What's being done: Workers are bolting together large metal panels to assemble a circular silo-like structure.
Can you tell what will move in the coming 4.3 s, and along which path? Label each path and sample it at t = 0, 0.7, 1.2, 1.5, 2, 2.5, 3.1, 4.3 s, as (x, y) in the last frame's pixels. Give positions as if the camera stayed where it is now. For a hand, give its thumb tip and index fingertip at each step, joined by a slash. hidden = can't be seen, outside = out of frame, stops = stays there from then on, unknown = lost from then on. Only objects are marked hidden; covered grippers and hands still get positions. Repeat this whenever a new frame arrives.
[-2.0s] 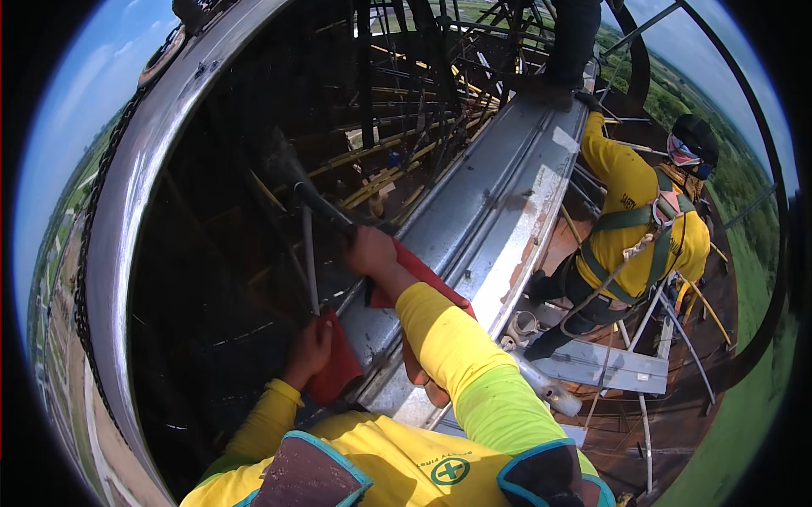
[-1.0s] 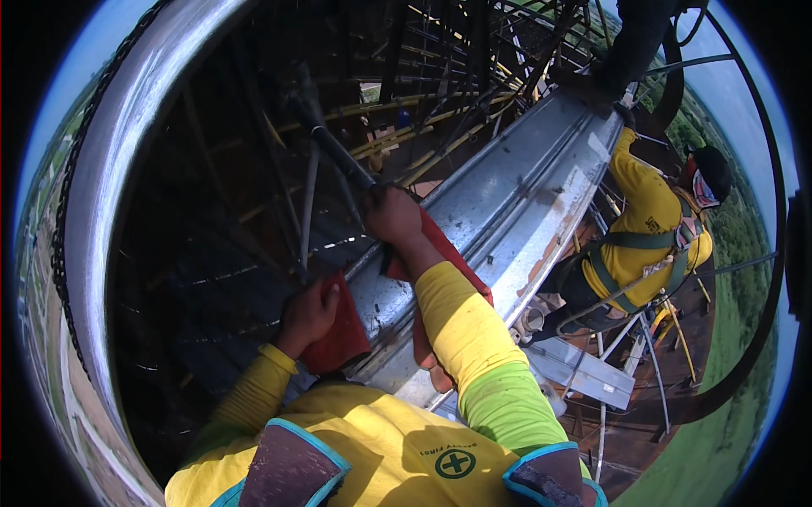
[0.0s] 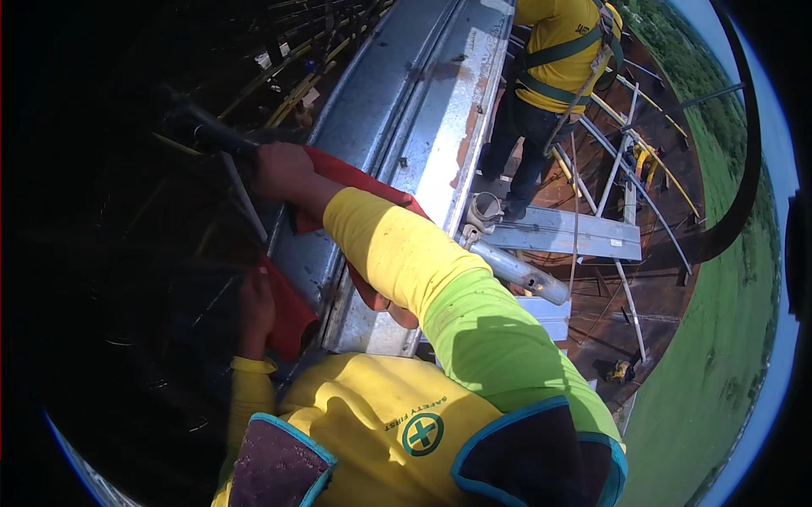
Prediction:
left hand: (262, 269)/(262, 266) (254, 270)/(252, 266) (249, 271)/(249, 263) (248, 268)/(247, 261) (248, 269)/(244, 262) (249, 268)/(246, 262) (252, 268)/(249, 261) (246, 272)/(246, 265)

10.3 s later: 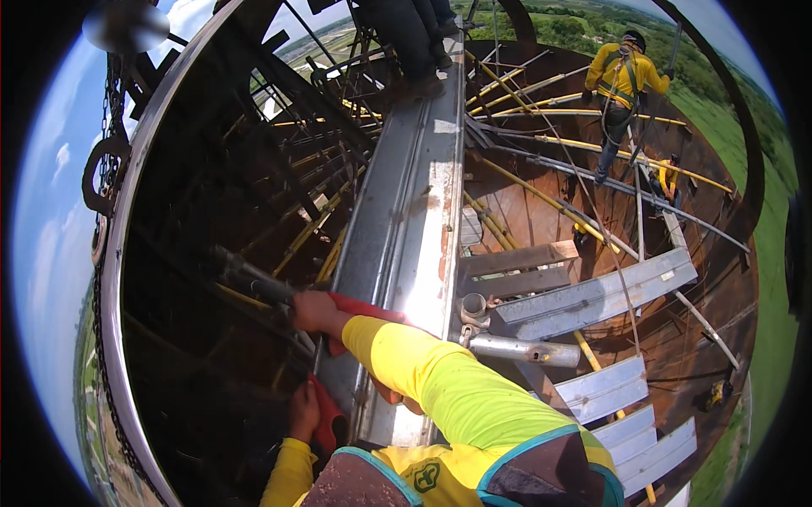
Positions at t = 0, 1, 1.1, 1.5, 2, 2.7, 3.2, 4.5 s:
left hand: (308, 383)/(312, 387) (325, 384)/(328, 389) (327, 384)/(330, 391) (326, 385)/(327, 389) (325, 385)/(323, 384) (320, 379)/(322, 386) (312, 377)/(316, 383) (315, 382)/(319, 388)
right hand: (293, 311)/(300, 310) (304, 314)/(312, 309) (304, 315)/(311, 310) (305, 315)/(312, 310) (307, 318)/(316, 315) (302, 321)/(312, 317) (293, 318)/(302, 314) (294, 321)/(302, 319)

